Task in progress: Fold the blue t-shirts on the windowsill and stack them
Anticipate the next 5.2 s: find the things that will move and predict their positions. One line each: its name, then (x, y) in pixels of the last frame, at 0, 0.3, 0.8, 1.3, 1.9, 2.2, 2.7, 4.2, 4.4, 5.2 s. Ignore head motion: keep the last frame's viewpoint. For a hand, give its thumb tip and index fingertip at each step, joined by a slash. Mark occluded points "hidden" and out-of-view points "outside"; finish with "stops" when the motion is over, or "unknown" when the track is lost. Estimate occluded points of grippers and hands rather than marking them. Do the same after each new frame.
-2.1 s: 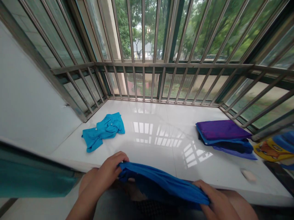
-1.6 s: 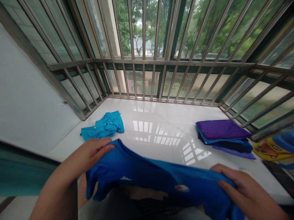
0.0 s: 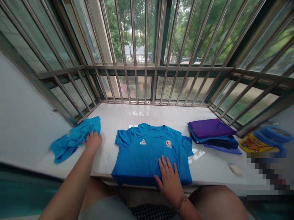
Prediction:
blue t-shirt with white logos: (152, 154) (151, 155) (144, 156) (148, 158) (147, 157) (147, 158) (147, 159) (147, 157) stops
left hand: (100, 133)/(97, 132) (131, 142)/(132, 136) (113, 146)/(110, 141) (157, 137)/(157, 131) (157, 137)/(156, 131) (157, 137)/(156, 131) (157, 136)/(156, 131) (157, 137)/(157, 130) (157, 137)/(157, 130) (158, 136)/(157, 134)
right hand: (155, 175)/(157, 160) (158, 168)/(159, 158) (187, 150)/(189, 147) (191, 140)/(192, 140) (191, 146)/(194, 148) (179, 194)/(181, 199) (191, 196)/(193, 202) unknown

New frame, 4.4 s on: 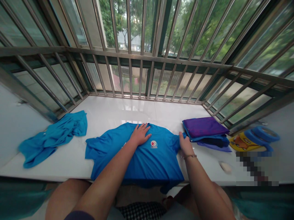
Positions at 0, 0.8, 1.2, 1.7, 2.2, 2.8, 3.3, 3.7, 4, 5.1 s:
blue t-shirt with white logos: (139, 155) (139, 155) (135, 153) (136, 155) (134, 154) stops
left hand: (151, 134)/(151, 127) (152, 133)/(151, 131) (162, 133)/(160, 135) (154, 140)/(152, 137) (165, 133)/(162, 134) (163, 131)/(161, 132) (162, 129)/(161, 132) (163, 132)/(162, 129) (163, 133)/(165, 130) (160, 128)/(165, 126)
right hand: (177, 133)/(181, 135) (171, 154)/(170, 146) (171, 151)/(172, 149) (175, 158)/(170, 154) (171, 161)/(169, 162) (171, 165)/(169, 162) (173, 167)/(172, 164) (179, 161)/(178, 161) (177, 162)/(175, 157) (180, 163)/(177, 161)

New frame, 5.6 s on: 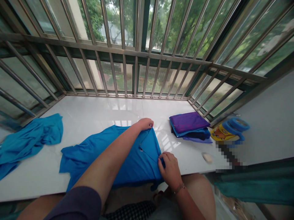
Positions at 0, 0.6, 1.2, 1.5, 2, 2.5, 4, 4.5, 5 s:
blue t-shirt with white logos: (120, 156) (127, 159) (122, 162) (126, 162) (129, 159) (130, 158) (125, 159) (127, 157) (129, 151)
left hand: (150, 128)/(152, 128) (123, 150)/(126, 146) (79, 151)/(81, 154) (92, 179)/(93, 164) (80, 180)/(87, 173) (76, 182)/(84, 170) (102, 149)/(102, 137) (96, 136)/(95, 134) (104, 120)/(98, 123)
right hand: (160, 159)/(159, 159) (160, 158)/(160, 157) (128, 175)/(128, 171) (115, 174)/(118, 160) (107, 167)/(105, 168) (104, 139)/(106, 137) (155, 154)/(155, 149) (153, 132)/(155, 130) (154, 120)/(154, 120)

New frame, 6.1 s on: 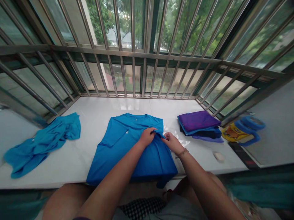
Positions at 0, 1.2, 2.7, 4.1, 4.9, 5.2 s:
blue t-shirt with white logos: (133, 148) (134, 148) (134, 148) (137, 147) (137, 158) (136, 159)
left hand: (156, 133)/(160, 132) (157, 133)/(161, 132) (160, 136)/(160, 130) (111, 119)/(107, 120) (104, 149)/(101, 144) (99, 153)/(99, 147)
right hand: (163, 138)/(164, 137) (176, 149)/(175, 150) (167, 144)/(162, 140) (166, 121)/(167, 122) (169, 145)/(172, 149) (170, 151)/(170, 154)

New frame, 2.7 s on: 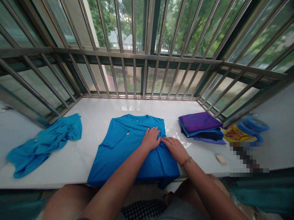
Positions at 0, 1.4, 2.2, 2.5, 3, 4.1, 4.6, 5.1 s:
blue t-shirt with white logos: (134, 149) (137, 147) (137, 159) (136, 160) (136, 159) (138, 148) (138, 153) (140, 155)
left hand: (160, 137)/(160, 131) (111, 119)/(107, 121) (104, 150)/(101, 145) (99, 154)/(99, 148) (99, 153)/(99, 148) (109, 125)/(109, 125) (101, 181)/(102, 175) (94, 181)/(94, 181)
right hand: (167, 145)/(162, 141) (166, 122)/(168, 122) (170, 146)/(172, 150) (170, 152)/(171, 155) (177, 148)/(177, 146) (166, 122)/(164, 121) (172, 164)/(169, 162) (186, 166)/(183, 164)

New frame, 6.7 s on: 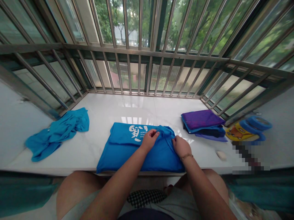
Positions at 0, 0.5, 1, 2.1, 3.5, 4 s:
blue t-shirt with white logos: (139, 148) (139, 148) (139, 148) (140, 149) (145, 149) (145, 150)
left hand: (159, 132)/(158, 135) (161, 134)/(159, 136) (161, 135)/(160, 137) (173, 157)/(178, 151) (113, 136)/(113, 134) (117, 140)/(116, 137)
right hand: (173, 139)/(175, 141) (173, 139)/(175, 141) (178, 137)/(179, 140) (181, 165)/(181, 162) (174, 133)/(174, 134) (174, 132)/(175, 132)

